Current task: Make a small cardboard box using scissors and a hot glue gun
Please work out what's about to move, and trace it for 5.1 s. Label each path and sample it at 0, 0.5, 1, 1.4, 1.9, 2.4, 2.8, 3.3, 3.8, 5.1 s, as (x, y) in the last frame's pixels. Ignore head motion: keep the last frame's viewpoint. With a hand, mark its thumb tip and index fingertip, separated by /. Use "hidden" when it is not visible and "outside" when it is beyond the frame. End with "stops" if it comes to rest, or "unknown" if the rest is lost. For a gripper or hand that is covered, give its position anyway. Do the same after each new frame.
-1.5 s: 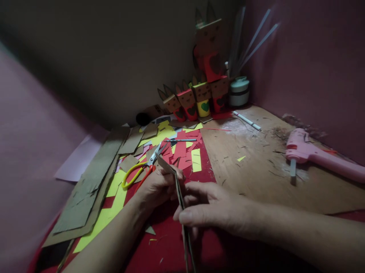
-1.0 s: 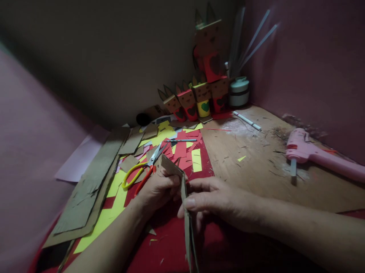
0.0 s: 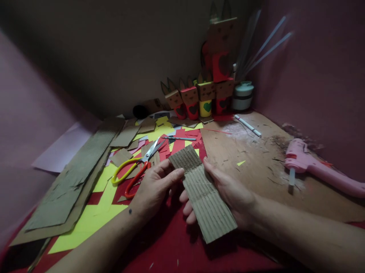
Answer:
corrugated cardboard strip: (202, 194) (201, 195) (197, 186) (194, 181) (183, 162) (186, 168) (187, 178) (181, 166) (187, 171) (196, 190)
corrugated cardboard strip: hidden hidden (205, 197) (208, 195) (221, 155) (223, 149) stops
left hand: (187, 171)/(189, 161) (185, 169)/(185, 169) (176, 166)/(169, 177) (179, 165)/(178, 167) (173, 159)/(170, 159) (173, 160)/(173, 154) (174, 162)/(175, 154) (179, 167)/(179, 162) (188, 176)/(186, 166) (192, 178)/(191, 176)
right hand: (205, 161)/(184, 201) (205, 160)/(182, 199) (205, 159)/(182, 198) (204, 155)/(183, 191) (215, 153)/(208, 146) (218, 159)/(201, 153) (203, 180)/(194, 174) (194, 178)/(205, 178) (198, 176)/(199, 156) (200, 187)/(192, 153)

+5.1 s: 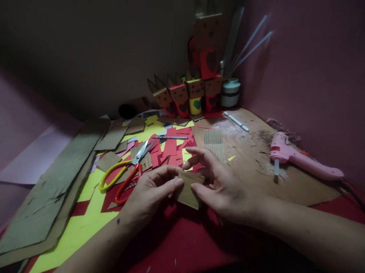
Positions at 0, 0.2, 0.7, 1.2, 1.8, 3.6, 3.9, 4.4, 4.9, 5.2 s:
corrugated cardboard strip: (189, 189) (187, 187) (184, 185) (185, 183) (186, 181) (196, 180) (195, 186) (190, 182) stops
left hand: (184, 178)/(184, 175) (182, 179)/(177, 183) (179, 174)/(178, 176) (183, 177)/(180, 185) (189, 185)/(185, 193) unknown
right hand: (193, 186)/(183, 152) (189, 185)/(184, 159) (185, 181)/(182, 186) (186, 185)/(181, 182) (184, 184)/(177, 185) (192, 167)/(192, 168) (189, 173)/(189, 178) (188, 195)/(184, 186) (189, 188)/(180, 190) (186, 211)/(178, 165)

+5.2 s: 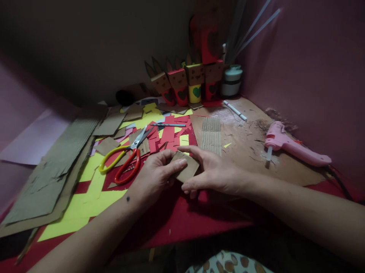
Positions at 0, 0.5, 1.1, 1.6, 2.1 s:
corrugated cardboard strip: (186, 166) (185, 166) (183, 175) (183, 181) (183, 183)
left hand: (190, 159)/(186, 165) (194, 165)/(190, 161) (190, 163)/(186, 173) (191, 168)/(188, 163) (179, 156)/(177, 161)
right hand: (180, 188)/(174, 150) (185, 180)/(174, 150) (182, 174)/(174, 153) (181, 178)/(168, 172) (181, 176)/(186, 186)

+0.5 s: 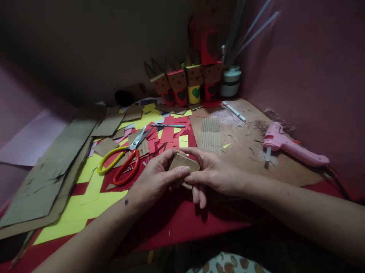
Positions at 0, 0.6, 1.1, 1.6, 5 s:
corrugated cardboard strip: (184, 167) (183, 175) (182, 182) (183, 184) (191, 160)
left hand: (193, 166)/(189, 162) (190, 164)/(185, 174) (191, 168)/(187, 163) (178, 157)/(176, 162) unknown
right hand: (184, 180)/(173, 151) (181, 175)/(173, 154) (181, 178)/(167, 173) (181, 176)/(185, 187) (189, 150)/(183, 154)

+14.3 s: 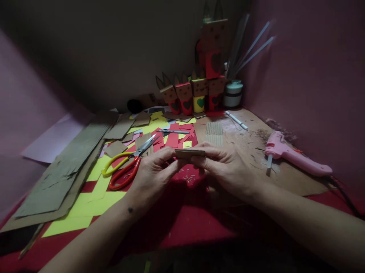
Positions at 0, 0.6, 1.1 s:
corrugated cardboard strip: (190, 155) (188, 161) (192, 169)
left hand: (186, 161)/(188, 161) (187, 166)/(191, 170) (189, 171)/(189, 178)
right hand: (193, 159)/(181, 151) (192, 171)/(183, 143) (184, 162)/(192, 163)

